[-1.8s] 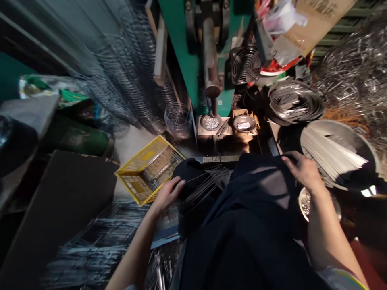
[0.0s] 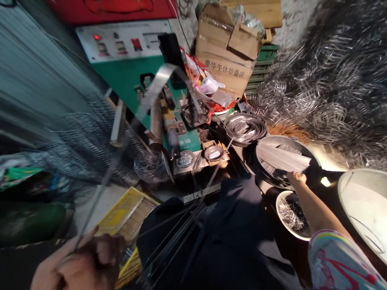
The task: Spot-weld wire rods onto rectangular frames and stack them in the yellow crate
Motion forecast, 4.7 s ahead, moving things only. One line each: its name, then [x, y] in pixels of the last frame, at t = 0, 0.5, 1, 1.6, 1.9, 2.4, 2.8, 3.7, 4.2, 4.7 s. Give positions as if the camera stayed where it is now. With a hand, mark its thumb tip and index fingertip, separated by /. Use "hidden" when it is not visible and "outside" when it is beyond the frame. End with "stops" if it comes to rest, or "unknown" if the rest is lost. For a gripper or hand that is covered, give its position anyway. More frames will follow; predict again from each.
rectangular wire frame: [201, 209] [206, 225] [192, 218] [195, 213] [197, 210] [196, 210] [199, 209] [191, 210] [190, 208] [190, 207]
straight wire rod: hidden hidden [269, 182] [202, 196] [202, 197] [205, 194] [201, 200] [191, 212] stops

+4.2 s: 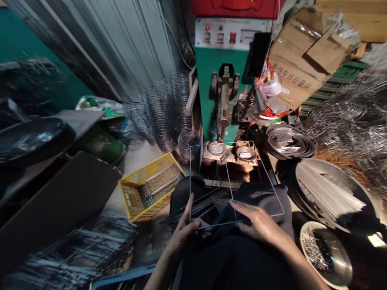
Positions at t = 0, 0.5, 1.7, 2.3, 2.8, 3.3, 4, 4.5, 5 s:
rectangular wire frame: [232, 184] [232, 183] [224, 144] [218, 124] [216, 121] [215, 124] [229, 177] [242, 164] [233, 164]
straight wire rod: [231, 187] [231, 185] [224, 146] [217, 123] [215, 120] [215, 123] [235, 185] hidden hidden
left hand: [200, 221]/[191, 199] [199, 220]/[192, 196] [201, 172]/[196, 157] [199, 144]/[192, 134] [196, 142]/[190, 133] [196, 145]/[190, 135] [184, 152]/[190, 152] [229, 160]/[226, 160] [224, 163]/[221, 166]
right hand: [240, 223]/[229, 203] [242, 224]/[230, 202] [230, 172]/[228, 158] [227, 142]/[228, 136] [224, 139]/[224, 133] [247, 129]/[245, 131] [292, 195]/[284, 193] [308, 240]/[309, 238] [321, 216]/[319, 220]

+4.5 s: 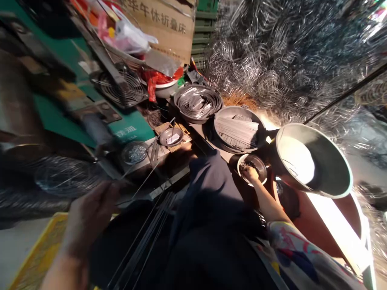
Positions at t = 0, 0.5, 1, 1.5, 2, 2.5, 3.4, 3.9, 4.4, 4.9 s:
rectangular wire frame: [148, 173] [145, 174] [118, 178] [94, 183] [80, 185] [77, 184] [73, 184] [73, 188] [75, 179] [88, 188]
small metal pin: hidden hidden [145, 173] [99, 181] [86, 176] [83, 172] [80, 171] [85, 171] hidden hidden
left hand: [116, 188]/[119, 188] [127, 185]/[129, 190] [108, 201]/[115, 205] [87, 221]/[101, 219] [77, 220]/[93, 218] [72, 217]/[88, 215] [69, 214]/[85, 214] [60, 215]/[78, 215] [56, 199]/[74, 201] [57, 196]/[78, 196]
right hand: [244, 173]/[244, 171] [241, 157]/[242, 159] [144, 171]/[154, 173] [98, 181]/[108, 182] [85, 180]/[100, 179] [81, 178]/[98, 175] [78, 174]/[92, 172] [79, 173]/[97, 173] [89, 162]/[103, 165] [112, 168]/[125, 171]

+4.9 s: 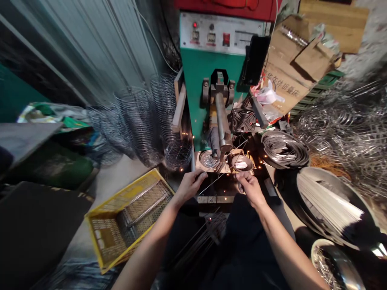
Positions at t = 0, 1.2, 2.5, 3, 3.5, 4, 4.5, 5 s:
rectangular wire frame: hidden hidden [225, 201] [228, 210] [231, 221] [236, 234] [243, 235] [241, 231]
straight wire rod: hidden hidden hidden hidden [318, 211] [318, 244] [259, 233] [236, 235]
left hand: [206, 173]/[207, 178] [119, 241]/[118, 242] [230, 202]/[230, 205] unknown
right hand: [237, 174]/[237, 179] [225, 239]/[225, 238] [331, 205]/[333, 215] [335, 219]/[330, 215] [331, 222]/[318, 216] outside/[313, 238] outside/[257, 234] outside/[236, 240]

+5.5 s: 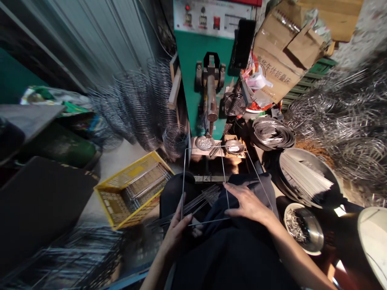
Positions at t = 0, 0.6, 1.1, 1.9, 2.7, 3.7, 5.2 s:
rectangular wire frame: [225, 184] [226, 185] [222, 183] [222, 178] [220, 176] [220, 173] [202, 116]
straight wire rod: [225, 182] [213, 188] [224, 186] [222, 182] [221, 182] [221, 177] [202, 115]
left hand: [194, 214]/[183, 197] [196, 214]/[185, 198] [191, 215]/[180, 197] [190, 214]/[179, 196] [189, 213]/[177, 195] [194, 211]/[180, 192] [182, 136]/[176, 129]
right hand: [225, 215]/[222, 184] [228, 225]/[216, 191] [229, 218]/[224, 186] [229, 219]/[221, 188] [228, 217]/[220, 188] [227, 214]/[221, 186] [212, 134]/[212, 126]

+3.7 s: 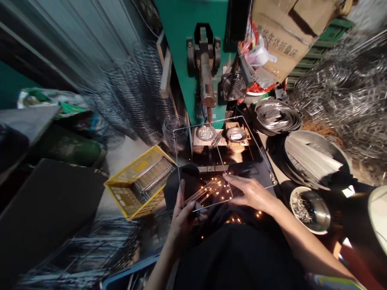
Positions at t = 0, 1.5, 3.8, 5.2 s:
rectangular wire frame: [223, 161] [199, 101] [219, 143] [203, 130]
straight wire rod: [224, 165] [199, 100] hidden hidden
small metal pin: hidden hidden [303, 177] [210, 128]
left hand: [197, 200]/[183, 183] [180, 125]/[173, 118] [214, 144]/[212, 146] [196, 147]/[199, 150]
right hand: [231, 201]/[224, 174] [212, 121]/[211, 112] [302, 172]/[302, 175] [209, 130]/[210, 136]

